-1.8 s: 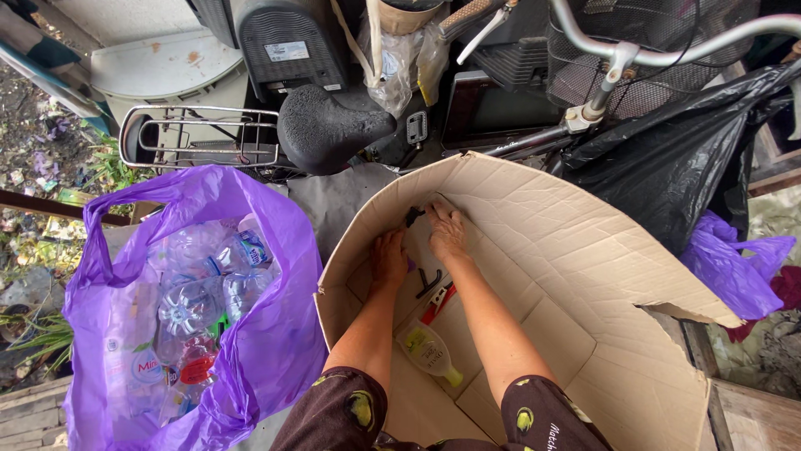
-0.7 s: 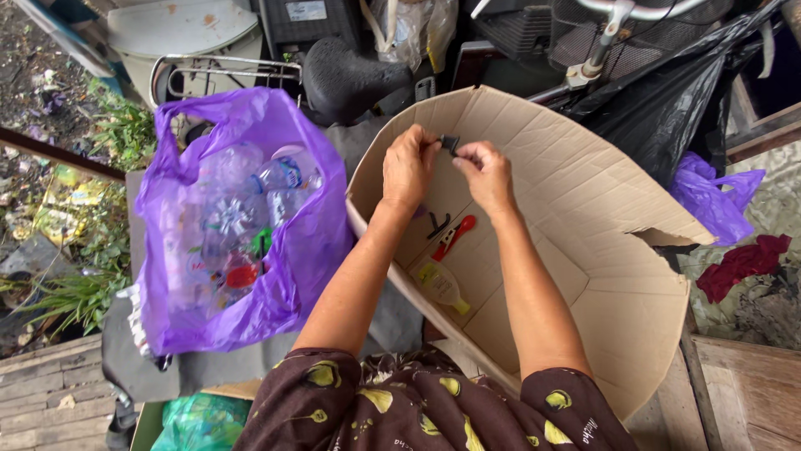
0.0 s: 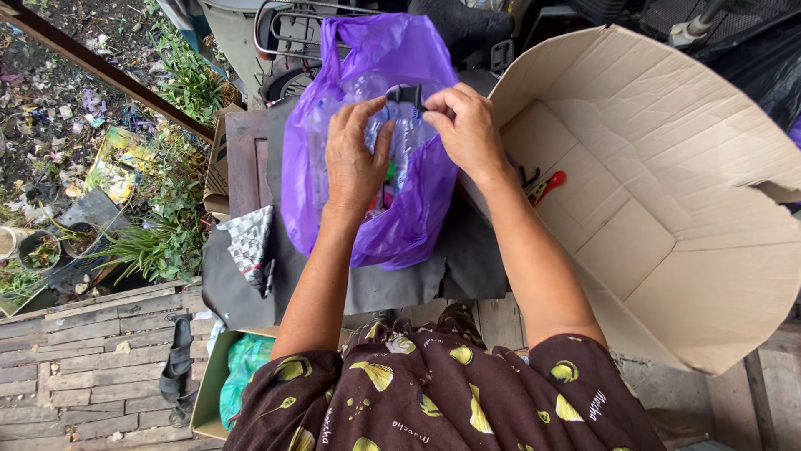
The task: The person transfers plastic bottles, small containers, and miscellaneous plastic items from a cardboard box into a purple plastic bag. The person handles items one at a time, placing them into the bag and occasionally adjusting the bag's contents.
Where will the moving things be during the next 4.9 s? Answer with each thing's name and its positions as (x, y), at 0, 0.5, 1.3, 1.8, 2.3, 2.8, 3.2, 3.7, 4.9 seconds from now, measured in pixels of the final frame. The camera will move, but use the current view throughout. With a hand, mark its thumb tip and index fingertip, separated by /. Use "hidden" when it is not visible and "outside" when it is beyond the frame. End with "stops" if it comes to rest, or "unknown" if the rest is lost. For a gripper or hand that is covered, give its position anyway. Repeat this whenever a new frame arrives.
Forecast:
purple plastic bag of bottles: (373, 144) (353, 140) (380, 145) (385, 145) (372, 149) (375, 142) (378, 140) (369, 144) (349, 121)
left hand: (389, 125)/(381, 103) (321, 146)/(278, 98) (323, 144)/(306, 120) (329, 185)/(305, 168) (303, 148)/(311, 148) (292, 138)/(303, 129) (307, 136)/(318, 131) (282, 128)/(279, 107) (510, 204)/(506, 160)
right hand: (426, 111)/(429, 101) (396, 151)/(433, 127) (441, 129)/(473, 125) (450, 97)/(469, 79) (432, 133)/(437, 129) (444, 104)/(445, 106) (416, 134)/(440, 117) (417, 130)/(424, 125) (582, 225)/(601, 216)

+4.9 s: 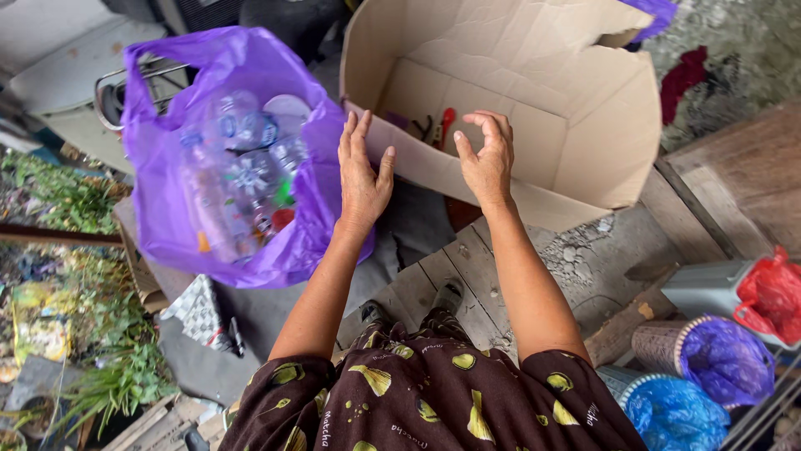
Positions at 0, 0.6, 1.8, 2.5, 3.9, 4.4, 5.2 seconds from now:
large cardboard box: (501, 106) (475, 94) (496, 75) stops
red plastic spoon: (444, 125) (444, 125) (444, 125) (444, 125) (450, 95) (441, 73) (277, 66)
left hand: (390, 151)/(363, 115) (436, 150)/(381, 120) (415, 72)/(399, 32) (444, 66)/(427, 52) (451, 89)/(446, 88) (447, 54)/(446, 53) (228, 109)/(221, 99)
right hand: (458, 136)/(467, 120) (500, 170)/(511, 191) (472, 116)/(474, 111) (480, 87)/(484, 82) (459, 69)/(457, 66) (456, 16)/(452, 12) (277, 26)/(272, 9)

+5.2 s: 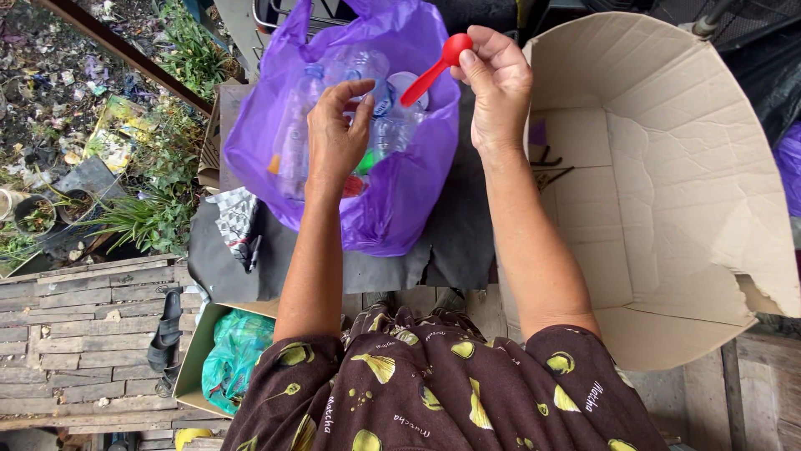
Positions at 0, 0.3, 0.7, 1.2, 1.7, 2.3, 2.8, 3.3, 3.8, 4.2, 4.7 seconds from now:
red plastic spoon: (436, 69) (421, 66) (424, 92) stops
purple triangular plastic piece: (538, 133) (538, 133) (538, 133) (538, 133) (538, 133) (538, 133) (538, 133) (538, 133) (544, 144) (540, 150) (496, 142)
black forked plastic piece: (546, 158) (546, 158) (546, 158) (546, 158) (546, 158) (546, 158) (546, 158) (549, 164) (561, 170) (559, 169) (571, 148)
left hand: (369, 96)/(369, 83) (356, 98)/(356, 85) (387, 100)/(388, 85) (509, 120)/(516, 109) (591, 130)/(592, 121) (562, 132)/(554, 125) (525, 160)/(531, 140) (527, 157)/(527, 149) (543, 152)/(547, 145) (543, 150)/(548, 141) (558, 141)/(560, 140)
right hand: (464, 53)/(471, 34) (422, 62)/(421, 44) (454, 76)/(458, 63) (582, 110)/(586, 101) (649, 125)/(652, 120) (620, 134)/(620, 129) (562, 153)/(568, 136) (559, 161)/(565, 157) (568, 167)/(576, 154) (563, 166)/(570, 157) (591, 132)/(604, 128)

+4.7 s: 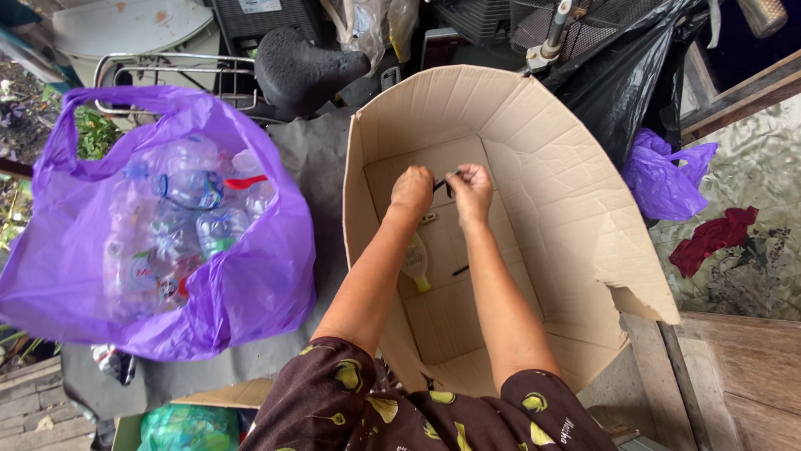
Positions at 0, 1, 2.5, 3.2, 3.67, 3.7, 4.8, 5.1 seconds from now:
large cardboard box: (494, 232) (494, 232) (510, 247) (487, 240) (492, 226) stops
purple triangular plastic piece: (366, 198) (91, 255) hidden hidden hidden hidden hidden hidden
black forked plastic piece: (443, 185) (167, 220) (184, 240) stops
beige clothespin: (428, 218) (428, 218) (428, 218) (428, 218) (428, 218) (428, 218) (428, 218) (449, 203)
left hand: (423, 185)/(427, 183) (59, 280)/(55, 272) (396, 288)/(365, 241) (341, 230)/(354, 184) (418, 221)/(423, 190) (425, 220)/(429, 190) (431, 212)/(427, 192) (433, 211)/(434, 190)
right hand: (450, 173)/(460, 166) (124, 237)/(135, 228) (445, 248)/(448, 241) (459, 267)/(462, 259) (491, 266)/(495, 257) (493, 264)/(497, 255) (454, 207)/(455, 186) (449, 210)/(453, 196)

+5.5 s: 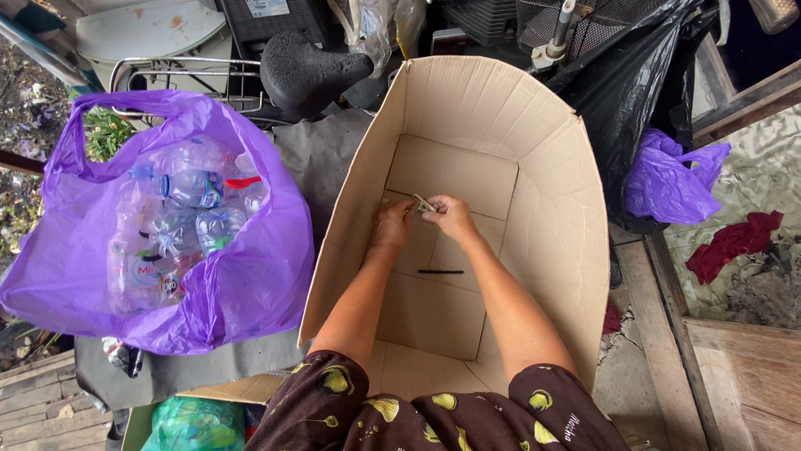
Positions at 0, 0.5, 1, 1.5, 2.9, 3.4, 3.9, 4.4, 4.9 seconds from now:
large cardboard box: (461, 232) (461, 232) (461, 232) (461, 232) (457, 253) (480, 211) stops
beige clothespin: (425, 205) (371, 169) (209, 183) (202, 192) hidden hidden hidden hidden hidden
thin black plastic stick: (441, 272) (441, 272) (441, 272) (441, 272) (441, 272) (441, 272) (441, 272) (441, 272) (453, 233)
left hand: (411, 211)/(411, 202) (346, 192)/(344, 175) (132, 236)/(106, 213) (154, 240)/(142, 221) (310, 264)/(323, 215) (396, 253)/(404, 224) (454, 210)/(455, 191) (443, 240)/(443, 225) (442, 237)/(439, 230)
right hand: (424, 214)/(428, 201) (373, 190)/(373, 170) (198, 209)/(194, 191) (234, 189)/(242, 153) (419, 301)/(422, 294) (470, 278)/(479, 267) (496, 236)/(500, 210) (469, 244)/(468, 222) (464, 240)/(466, 235)

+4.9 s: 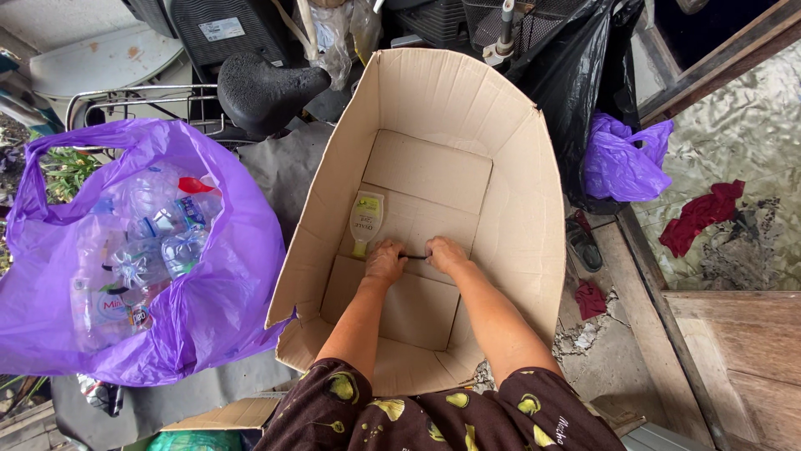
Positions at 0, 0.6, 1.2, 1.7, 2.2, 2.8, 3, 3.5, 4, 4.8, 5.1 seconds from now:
purple plastic bag of bottles: (144, 257) (144, 257) (144, 257) (144, 257) (191, 243) (144, 259) (143, 263) (115, 277) stops
thin black plastic stick: (416, 257) (405, 211) (263, 236) (167, 229) (74, 221) (74, 221) (74, 221) hidden hidden hidden hidden
left hand: (405, 262)/(402, 255) (386, 223)/(383, 223) (225, 265)/(221, 261) (59, 243)/outside (75, 242)/(72, 231) (48, 264)/(31, 250) (55, 260)/(59, 256) (81, 280)/(10, 249) (240, 300)/(218, 265) (317, 325)/(303, 295) (287, 329)/(269, 297)
right hand: (428, 262)/(430, 257) (416, 211)/(418, 204) (267, 234)/(269, 224) (184, 241)/(198, 204) (239, 223)/(239, 220) (202, 258)/(228, 237) (218, 239)/(233, 236) (220, 256)/(239, 248) (346, 301)/(352, 298) (403, 329)/(407, 323) (370, 315)/(374, 309)

